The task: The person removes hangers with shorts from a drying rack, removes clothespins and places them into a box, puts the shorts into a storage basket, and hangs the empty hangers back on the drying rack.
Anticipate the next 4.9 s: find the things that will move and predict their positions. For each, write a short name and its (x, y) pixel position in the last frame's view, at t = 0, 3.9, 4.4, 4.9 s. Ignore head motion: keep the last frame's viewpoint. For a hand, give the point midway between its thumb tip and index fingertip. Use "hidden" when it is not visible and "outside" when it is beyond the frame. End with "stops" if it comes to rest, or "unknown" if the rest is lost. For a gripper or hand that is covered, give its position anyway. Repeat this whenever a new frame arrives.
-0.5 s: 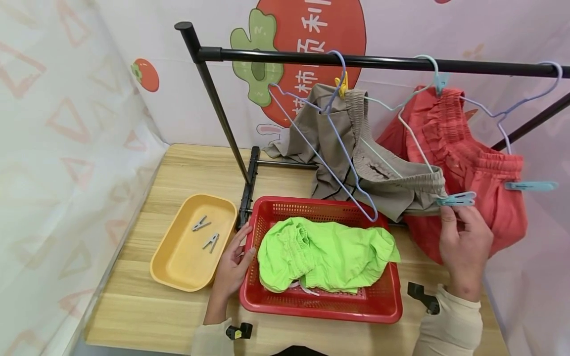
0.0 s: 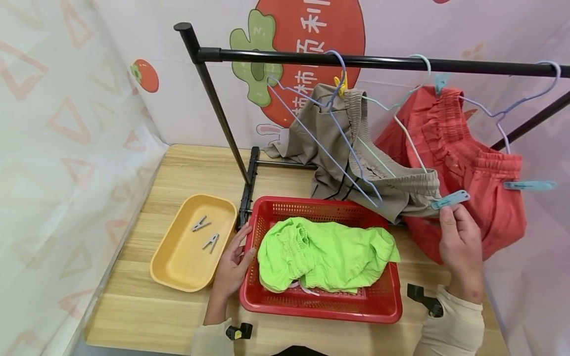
grey-khaki shorts: (352, 161) (369, 236) (359, 246) (340, 249)
mint green wire hanger: (392, 133) (396, 231) (364, 231) (344, 221)
yellow clothespin: (341, 85) (310, 233) (275, 245) (257, 243)
light blue clothespin: (451, 200) (522, 242) (485, 229) (456, 215)
right hand: (444, 210) (526, 256) (497, 241) (468, 225)

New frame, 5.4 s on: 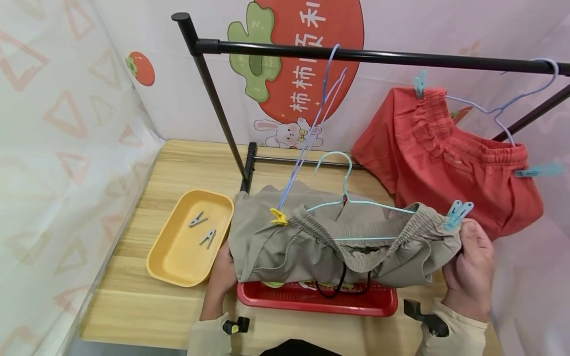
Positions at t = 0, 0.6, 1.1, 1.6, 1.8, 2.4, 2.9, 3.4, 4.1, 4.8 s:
mint green wire hanger: (347, 210) (341, 223) (342, 226) (340, 223) (342, 224) (341, 226) (336, 227) (338, 228) (335, 227) (333, 226)
yellow clothespin: (279, 217) (277, 234) (276, 238) (273, 236) (276, 238) (275, 238) (272, 241) (264, 240) (195, 236) (207, 239)
light blue clothespin: (458, 215) (445, 221) (444, 222) (437, 222) stops
left hand: (245, 243) (234, 233) (270, 241) (272, 244) (276, 243) (272, 241) (270, 243) (256, 242) (195, 238) (204, 238)
right hand: (463, 223) (450, 232) (449, 232) (445, 233) stops

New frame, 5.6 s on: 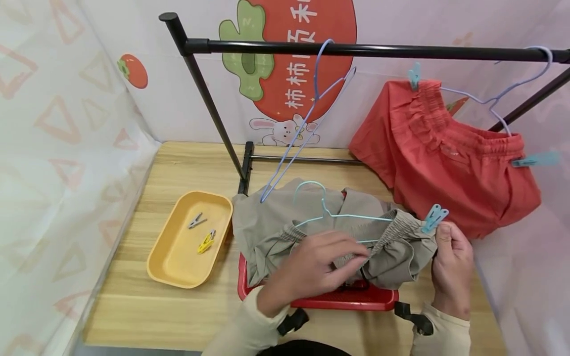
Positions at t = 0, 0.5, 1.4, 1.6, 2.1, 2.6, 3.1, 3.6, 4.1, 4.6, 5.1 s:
grey-khaki shorts: (328, 229) (314, 226) (316, 220) (315, 220) (317, 221) (310, 225) (335, 242) stops
light blue clothespin: (434, 219) (436, 214) (436, 209) (438, 210) (434, 218) (422, 202) (318, 222) (200, 230) (189, 242) (189, 246) (188, 250)
left hand: (367, 262) (433, 222) (443, 220) (444, 219) (446, 212) (429, 208) (317, 225) (199, 231) (191, 241) (211, 238) (279, 240)

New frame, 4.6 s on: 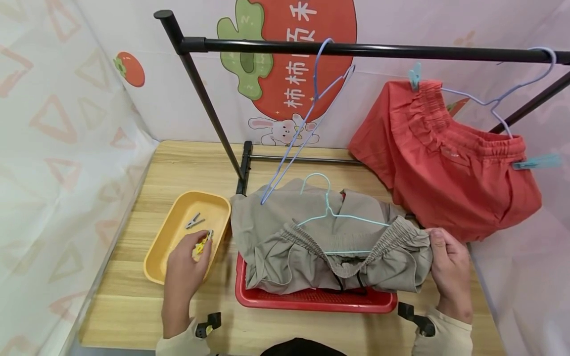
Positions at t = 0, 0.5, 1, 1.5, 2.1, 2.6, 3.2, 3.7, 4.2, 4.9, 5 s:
mint green wire hanger: (330, 222) (331, 225) (350, 226) (337, 224) (332, 227) (328, 229) (315, 236) (313, 234) (327, 234) (334, 237) (339, 235)
left hand: (208, 239) (277, 241) (276, 247) (266, 240) (273, 243) (285, 240) (269, 246) (266, 246) (278, 246) stops
right hand: (430, 233) (435, 234) (453, 238) (425, 235) (409, 238) (406, 238) (431, 236) (416, 239) (420, 235) (415, 242) (421, 241)

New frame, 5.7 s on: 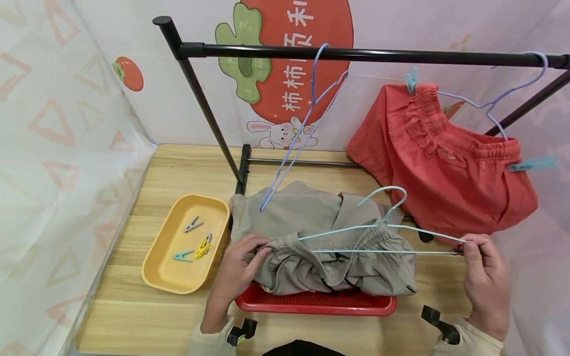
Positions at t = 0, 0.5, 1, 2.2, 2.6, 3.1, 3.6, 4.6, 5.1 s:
mint green wire hanger: (381, 232) (418, 213) (426, 183) (413, 126) (397, 125) (381, 129) stops
left hand: (272, 250) (264, 250) (268, 257) (272, 257) (260, 252) (252, 244) (243, 241) (243, 216) (253, 202)
right hand: (466, 243) (486, 245) (487, 238) (445, 199) (432, 192) (406, 199) (413, 209) (389, 220) (384, 217)

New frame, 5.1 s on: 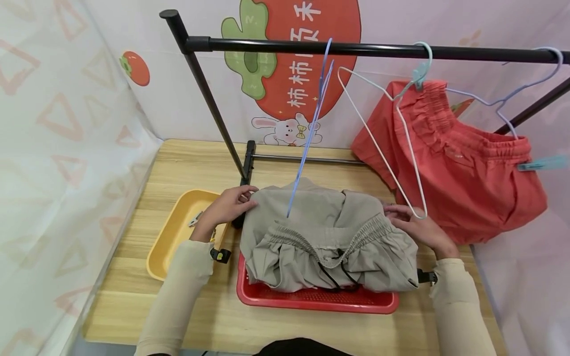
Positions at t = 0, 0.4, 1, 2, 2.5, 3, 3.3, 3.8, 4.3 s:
grey-khaki shorts: (326, 240) (326, 240) (327, 242) (321, 248) (320, 253) stops
left hand: (257, 198) (255, 197) (259, 200) (283, 265) (286, 276) (277, 266) (278, 267) (271, 261) (276, 280)
right hand: (388, 215) (389, 217) (398, 218) (355, 250) (346, 263) (351, 271) (352, 270) (360, 265) (359, 279)

